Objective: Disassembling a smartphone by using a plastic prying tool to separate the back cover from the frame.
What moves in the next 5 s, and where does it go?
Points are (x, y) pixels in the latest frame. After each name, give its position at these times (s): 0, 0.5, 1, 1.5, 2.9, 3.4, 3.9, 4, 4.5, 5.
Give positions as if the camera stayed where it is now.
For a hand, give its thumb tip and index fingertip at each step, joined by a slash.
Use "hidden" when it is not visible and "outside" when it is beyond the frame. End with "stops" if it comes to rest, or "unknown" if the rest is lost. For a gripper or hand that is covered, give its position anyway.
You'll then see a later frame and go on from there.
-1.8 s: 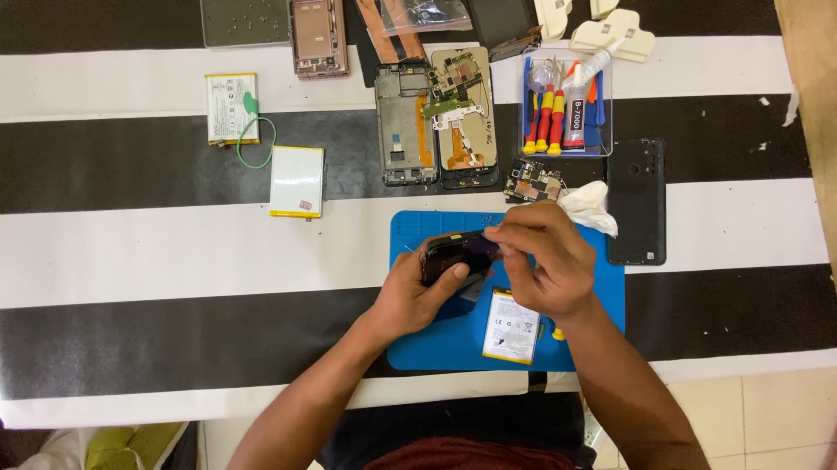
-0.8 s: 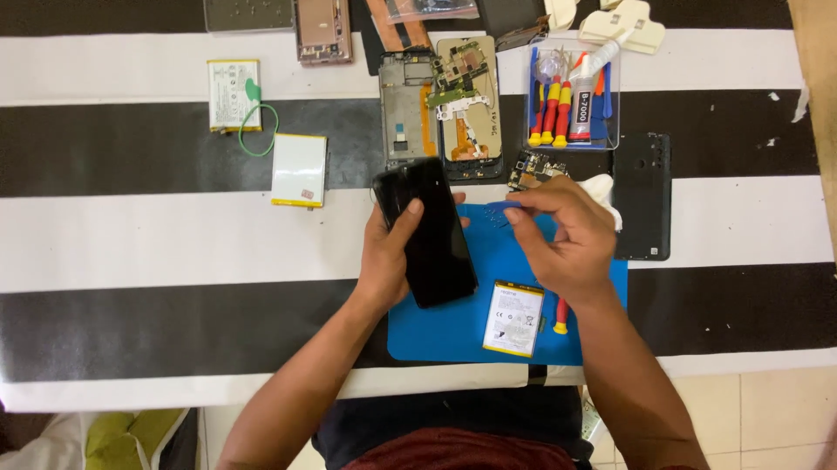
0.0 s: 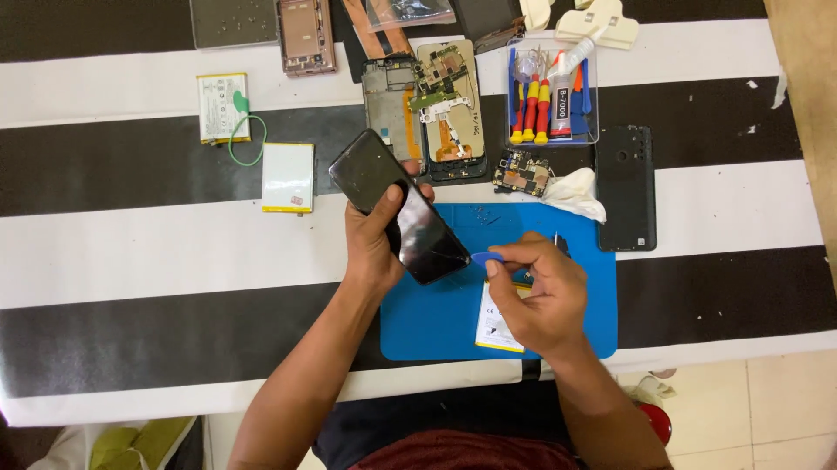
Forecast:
black smartphone with cracked screen: (400, 206) (395, 212) (396, 215) (394, 214) (379, 231) (380, 231) (384, 227) (386, 223) stops
blue plastic prying pick: (485, 260) (470, 261) (467, 260) (463, 250) (433, 275) (429, 280) (444, 269) (450, 262) (449, 247) (450, 247)
left hand: (403, 186)/(400, 165) (402, 198)/(396, 167) (406, 206)/(402, 174) (406, 205)/(400, 173) (341, 225)/(378, 193) (345, 224)/(382, 194) (354, 222)/(386, 186) (362, 224)/(390, 184) (374, 217)/(391, 181) (381, 219)/(398, 185)
right hand: (492, 262)/(492, 254) (474, 267)/(474, 257) (471, 267)/(474, 262) (469, 255)/(468, 255) (441, 280)/(431, 272) (437, 286)/(425, 278) (449, 273)/(442, 266) (456, 266)/(451, 262) (458, 252)/(446, 257) (454, 248)/(452, 260)

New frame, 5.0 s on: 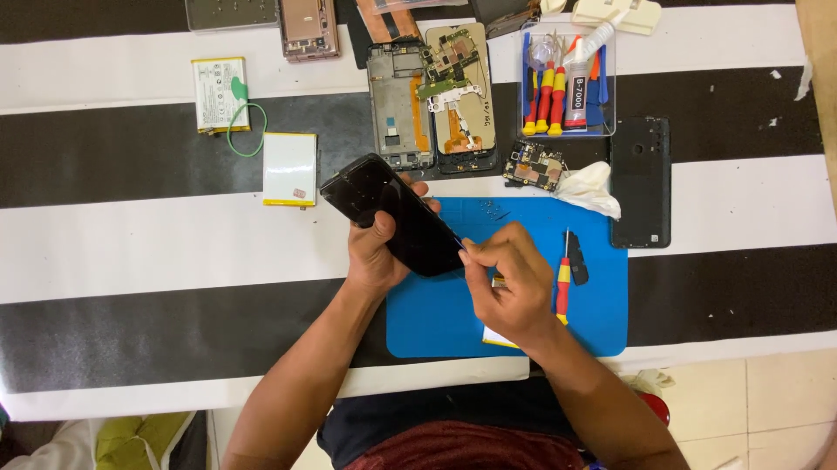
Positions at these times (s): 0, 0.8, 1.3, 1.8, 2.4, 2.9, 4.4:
black smartphone with cracked screen: (394, 215) (392, 227) (427, 237) (444, 233) (455, 232) (459, 236) (445, 242)
blue plastic prying pick: (462, 245) (456, 269) (480, 223) (478, 214) (481, 215) (490, 226) (509, 249)
left hand: (388, 215)/(406, 178) (385, 223)/(400, 192) (452, 238)/(450, 216) (468, 238)/(465, 230) (472, 238)/(453, 262) (473, 247)/(459, 267) (482, 226)/(477, 230)
right hand: (465, 246)/(463, 259) (462, 275)/(458, 280) (492, 218)/(484, 213) (500, 218)/(489, 211) (495, 214)/(482, 214) (513, 215)/(490, 229) (515, 250)/(506, 244)

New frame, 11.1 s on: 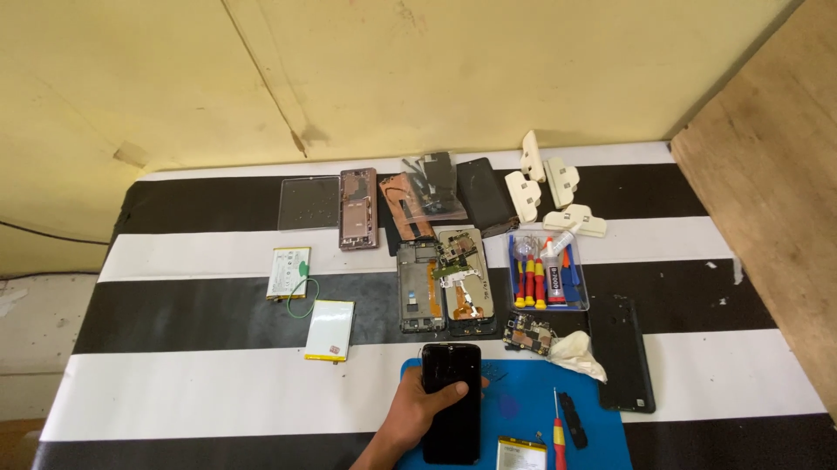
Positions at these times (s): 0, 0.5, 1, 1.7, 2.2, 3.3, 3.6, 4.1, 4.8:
black smartphone with cracked screen: (451, 402) (451, 391) (458, 381) (455, 393) (426, 374) (458, 413) (463, 409) stops
blue plastic prying pick: (507, 406) (507, 406) (507, 406) (507, 406) (507, 406) (516, 392) (495, 360) (497, 374) (495, 379)
red and yellow screwdriver: (558, 435) (558, 435) (557, 449) (546, 438) (545, 432) outside outside hidden hidden
left hand: (468, 380)/(479, 374) (480, 375)/(477, 374) (472, 367)/(481, 345) (469, 376)/(479, 359) (440, 360)/(447, 343) (488, 398)/(483, 401) (488, 398)/(485, 403) (479, 401)/(465, 421) (483, 405)/(460, 433)

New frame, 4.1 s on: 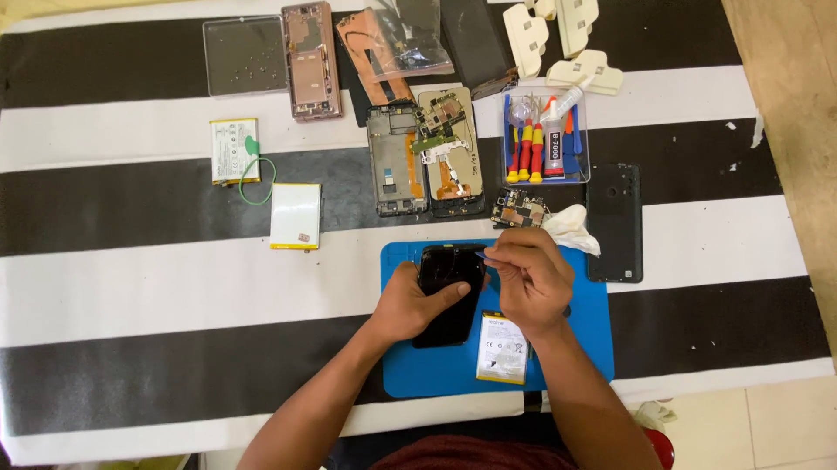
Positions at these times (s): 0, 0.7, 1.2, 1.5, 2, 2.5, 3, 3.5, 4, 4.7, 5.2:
blue plastic prying pick: (487, 255) (484, 260) (488, 263) (494, 266) (487, 276) (495, 267) (490, 280) (499, 271) (493, 279) (488, 275) (485, 265)
left hand: (464, 281)/(449, 302) (469, 285)/(445, 313) (470, 290)/(434, 322) (475, 289)/(438, 322) (471, 291)/(458, 315) (470, 291)/(460, 312) (469, 294)/(444, 324) (471, 291)/(444, 321) (465, 298)/(465, 308) (465, 292)/(457, 312) (470, 286)/(434, 320)
right hand: (493, 246)/(486, 248) (496, 251)/(484, 258) (500, 251)/(491, 259) (505, 252)/(497, 256) (499, 270)/(491, 274) (503, 253)/(497, 252) (505, 274)/(491, 278) (505, 261)/(501, 262) (502, 274)/(498, 281) (503, 268)/(492, 274) (498, 257)/(487, 261)

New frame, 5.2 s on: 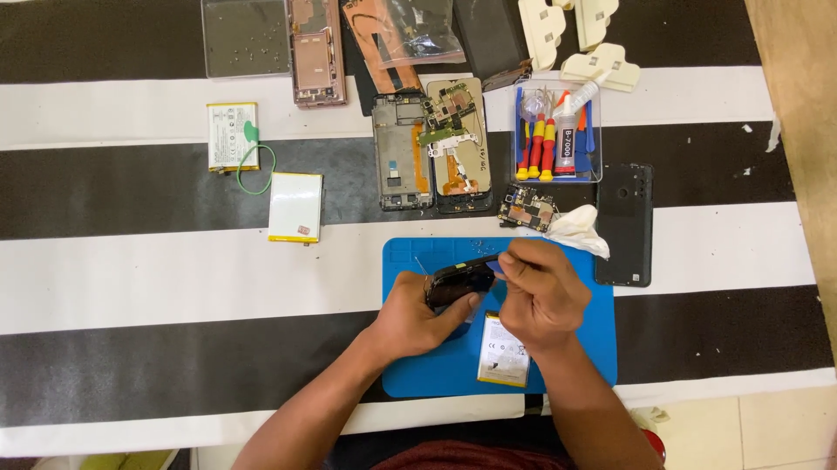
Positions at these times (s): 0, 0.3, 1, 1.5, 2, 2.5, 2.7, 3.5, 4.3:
black smartphone with cracked screen: (460, 289) (463, 291) (449, 294) (442, 292) (443, 301) (440, 305) (437, 307) (439, 296) (445, 294)
blue plastic prying pick: (496, 266) (500, 270) (525, 263) (480, 276) (490, 282) (479, 291) (474, 296) (479, 283) (486, 278)
left hand: (478, 287)/(439, 321) (478, 290)/(437, 324) (480, 286)/(478, 291) (465, 264)/(464, 263) (463, 277)/(459, 272) (462, 285)/(462, 272) (459, 288)/(457, 276) (467, 281)/(464, 280) (459, 281)/(452, 290)
right hand: (509, 258)/(497, 262) (511, 259)/(503, 262) (530, 261)/(534, 257) (482, 279)/(490, 277) (496, 284)/(502, 287) (480, 294)/(487, 303) (472, 298)/(483, 307) (484, 288)/(489, 301) (490, 280)/(495, 297)

